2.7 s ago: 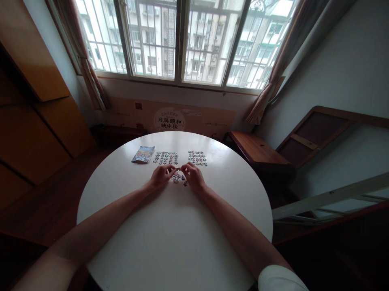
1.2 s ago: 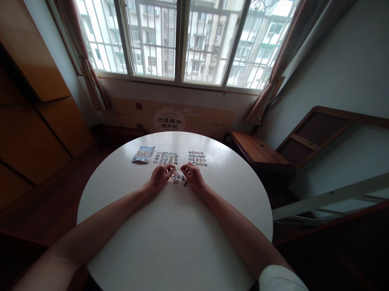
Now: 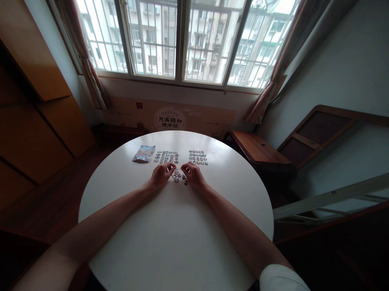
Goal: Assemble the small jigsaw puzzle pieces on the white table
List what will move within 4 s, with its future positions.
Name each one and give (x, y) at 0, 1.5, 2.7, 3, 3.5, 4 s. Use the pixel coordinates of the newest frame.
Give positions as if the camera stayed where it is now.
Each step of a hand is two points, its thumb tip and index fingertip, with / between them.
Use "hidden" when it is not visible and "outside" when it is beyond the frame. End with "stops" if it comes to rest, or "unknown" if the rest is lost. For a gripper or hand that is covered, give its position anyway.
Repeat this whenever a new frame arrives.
small jigsaw puzzle piece: (176, 167) (178, 171) (154, 162) stops
left hand: (176, 169)/(176, 169) (179, 172)/(180, 172) (155, 164)/(153, 162) stops

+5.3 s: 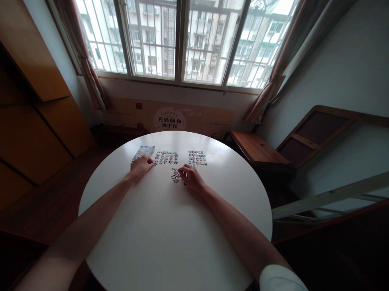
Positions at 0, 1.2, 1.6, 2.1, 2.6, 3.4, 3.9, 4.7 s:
left hand: (154, 165)/(153, 165) (175, 178)/(175, 177) (176, 178)/(176, 178) (177, 180)/(178, 178) (176, 180)/(176, 179) (174, 182)/(175, 180) (172, 183)/(174, 181) (176, 170)/(174, 168)

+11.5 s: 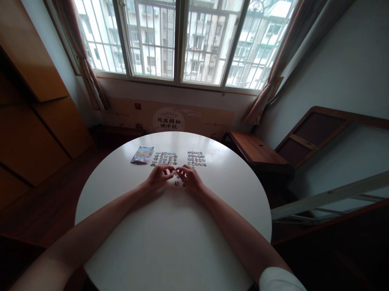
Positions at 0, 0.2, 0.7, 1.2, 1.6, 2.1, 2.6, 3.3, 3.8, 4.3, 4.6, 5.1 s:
small jigsaw puzzle piece: (175, 171) (175, 171) (176, 171) (176, 171) (175, 171) (176, 171) (175, 171) (174, 173) (158, 164) (159, 168) stops
left hand: (174, 173)/(176, 172) (174, 173)/(176, 171) (176, 173)/(174, 171) (174, 172)/(174, 171) (174, 171)/(175, 170) (174, 172)/(175, 170) (174, 171)/(175, 170) (173, 175)/(173, 175) (158, 165)/(158, 166) (158, 169)/(158, 172) (158, 171)/(157, 174) (160, 170)/(159, 171)

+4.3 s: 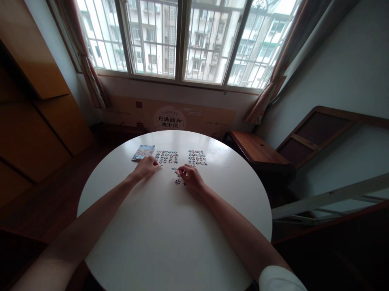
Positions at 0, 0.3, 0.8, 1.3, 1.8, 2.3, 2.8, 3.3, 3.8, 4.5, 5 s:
left hand: (159, 167)/(158, 170) (159, 169)/(158, 172) (161, 168)/(160, 169) (160, 167)/(158, 169) (159, 166)/(158, 168) (159, 165)/(158, 166) (159, 166)/(158, 167) (159, 166)/(158, 166) (172, 173)/(172, 171) (174, 175)/(174, 174) (176, 175)/(176, 173)

